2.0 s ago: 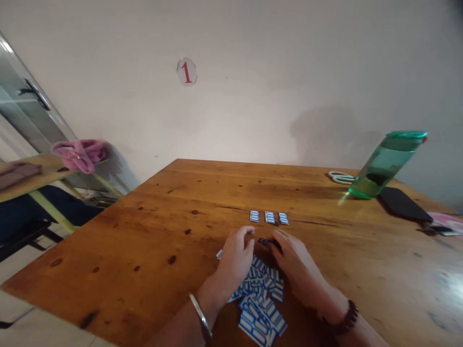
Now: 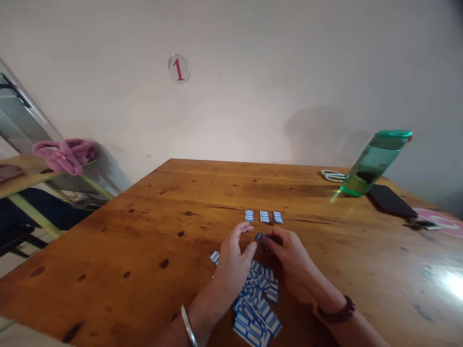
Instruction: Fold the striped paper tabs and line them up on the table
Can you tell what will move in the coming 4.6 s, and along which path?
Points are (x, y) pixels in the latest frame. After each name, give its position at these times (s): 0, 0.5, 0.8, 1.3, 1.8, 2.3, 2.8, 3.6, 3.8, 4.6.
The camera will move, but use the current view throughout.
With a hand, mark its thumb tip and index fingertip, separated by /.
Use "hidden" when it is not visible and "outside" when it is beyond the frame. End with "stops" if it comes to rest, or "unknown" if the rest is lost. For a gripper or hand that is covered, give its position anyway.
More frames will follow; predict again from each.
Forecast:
small stack of blue-and-white striped paper tabs: (261, 238) (258, 240) (259, 245) (259, 246) (262, 244) (256, 248) stops
left hand: (252, 245)/(251, 227) (260, 242)/(257, 243) (255, 242)/(256, 246) (258, 241)/(257, 243) (255, 240)/(257, 235) (255, 244)/(259, 252) (251, 245)/(255, 246) (251, 247)/(257, 249) (250, 248)/(256, 250) (252, 246)/(255, 255)
right hand: (262, 238)/(264, 245) (258, 241)/(261, 247) (261, 236)/(263, 244) (260, 239)/(264, 247) (264, 240)/(267, 249) (264, 245)/(261, 253) (264, 243)/(261, 247) (265, 249)/(260, 253) (265, 249)/(259, 252) (265, 246)/(263, 254)

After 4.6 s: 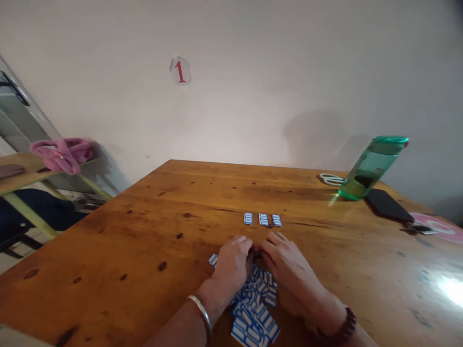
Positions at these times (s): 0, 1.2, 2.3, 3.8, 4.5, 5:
small stack of blue-and-white striped paper tabs: (255, 252) (290, 220) stops
left hand: (250, 249)/(254, 258) (237, 233)/(243, 235) (226, 223)/(231, 225) (237, 236)/(242, 241) (240, 238)/(245, 244) (253, 244)/(256, 251)
right hand: (264, 249)/(261, 258) (293, 217)/(297, 216) (292, 224)/(290, 227) (265, 267)/(260, 270) (270, 282)/(256, 274) (265, 262)/(267, 266)

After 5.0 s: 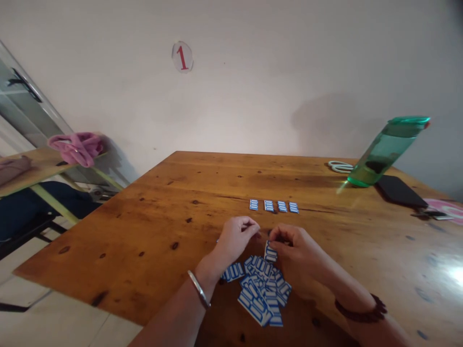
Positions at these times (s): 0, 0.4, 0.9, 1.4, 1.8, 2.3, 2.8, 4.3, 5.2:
small stack of blue-and-white striped paper tabs: (271, 252) (256, 227) (246, 219) (247, 219) (248, 221) (253, 224) (265, 234) (251, 218) (255, 222)
left hand: (258, 227)/(262, 233) (260, 224)/(259, 228) (249, 216)/(248, 220) (249, 217)/(249, 220) (251, 219)/(250, 222) (255, 220)/(256, 223) (272, 232)/(268, 233) (253, 217)/(254, 220) (258, 222)/(260, 224)
right hand: (270, 243)/(272, 246) (265, 236)/(261, 235) (270, 269)/(251, 261) (268, 269)/(255, 262) (268, 269)/(253, 262) (267, 250)/(271, 255) (271, 231)/(274, 240) (270, 275)/(249, 266) (275, 228)/(279, 232)

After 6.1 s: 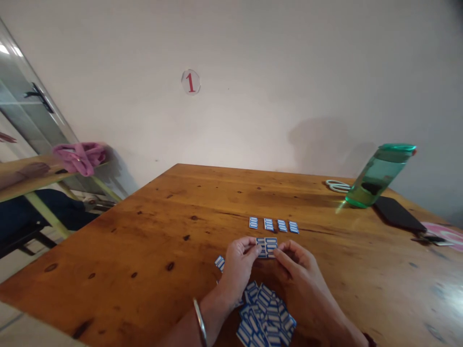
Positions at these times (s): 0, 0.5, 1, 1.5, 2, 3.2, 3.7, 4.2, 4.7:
small stack of blue-and-white striped paper tabs: (265, 248) (265, 248) (266, 249) (262, 245) (248, 233) (265, 249) (268, 253) (270, 256) (271, 257)
left hand: (266, 247)/(269, 249) (268, 245)/(268, 248) (272, 248)/(272, 249) (266, 245)/(266, 247) (251, 232)/(249, 233) (266, 250)/(269, 252) (271, 251)/(273, 254) (274, 256)/(278, 257) (275, 256)/(278, 258)
right hand: (271, 247)/(277, 258) (270, 251)/(276, 263) (268, 251)/(276, 264) (269, 251)/(273, 263) (273, 301)/(257, 287) (272, 257)/(280, 269) (275, 251)/(281, 263) stops

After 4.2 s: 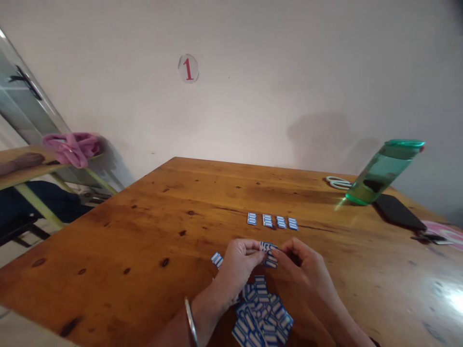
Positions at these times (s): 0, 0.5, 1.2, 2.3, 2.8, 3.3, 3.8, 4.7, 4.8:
small stack of blue-and-white striped paper tabs: (268, 254) (270, 254) (263, 247) (238, 223) (244, 228) (252, 236) (263, 248) (266, 249) (267, 250)
left hand: (273, 254)/(277, 255) (274, 254)/(277, 256) (267, 245)/(266, 248) (241, 224)/(238, 224) (246, 227)/(245, 228) (254, 235)/(253, 236) (269, 246)/(264, 245) (271, 249)/(270, 250) (273, 250)/(271, 250)
right hand: (272, 248)/(282, 261) (273, 249)/(281, 263) (272, 248)/(276, 258) (266, 255)/(268, 260) (266, 261)/(267, 264) (269, 252)/(268, 257) (267, 249)/(273, 252) (269, 248)/(278, 257) (269, 247)/(278, 258)

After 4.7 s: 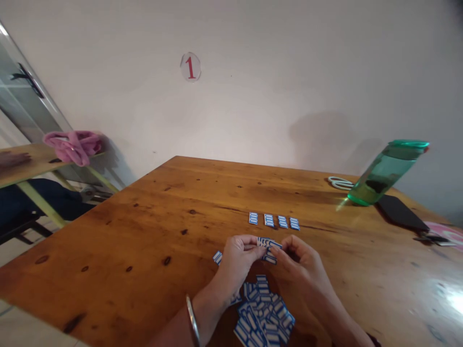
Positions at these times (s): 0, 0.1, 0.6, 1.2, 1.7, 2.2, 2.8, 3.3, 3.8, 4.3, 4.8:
small stack of blue-and-white striped paper tabs: (268, 249) (269, 249) (269, 249) (275, 253) (274, 254) (276, 255) (274, 255) (273, 258) (269, 251) stops
left hand: (273, 248)/(273, 249) (275, 249)/(273, 250) (273, 250)/(270, 242) (278, 253)/(273, 253) (274, 249)/(265, 250) (277, 248)/(267, 251) (275, 252)/(269, 253) (272, 254)/(268, 257) (265, 247)/(263, 252) (254, 258)/(257, 234) (264, 282)/(255, 242)
right hand: (271, 247)/(280, 257) (271, 246)/(280, 257) (271, 248)/(270, 249) (274, 248)/(276, 255) (274, 251)/(276, 256) (275, 253)/(277, 255) (272, 250)/(276, 258) (269, 254)/(274, 263) (265, 252)/(266, 260) (273, 250)/(271, 257) (272, 252)/(269, 256)

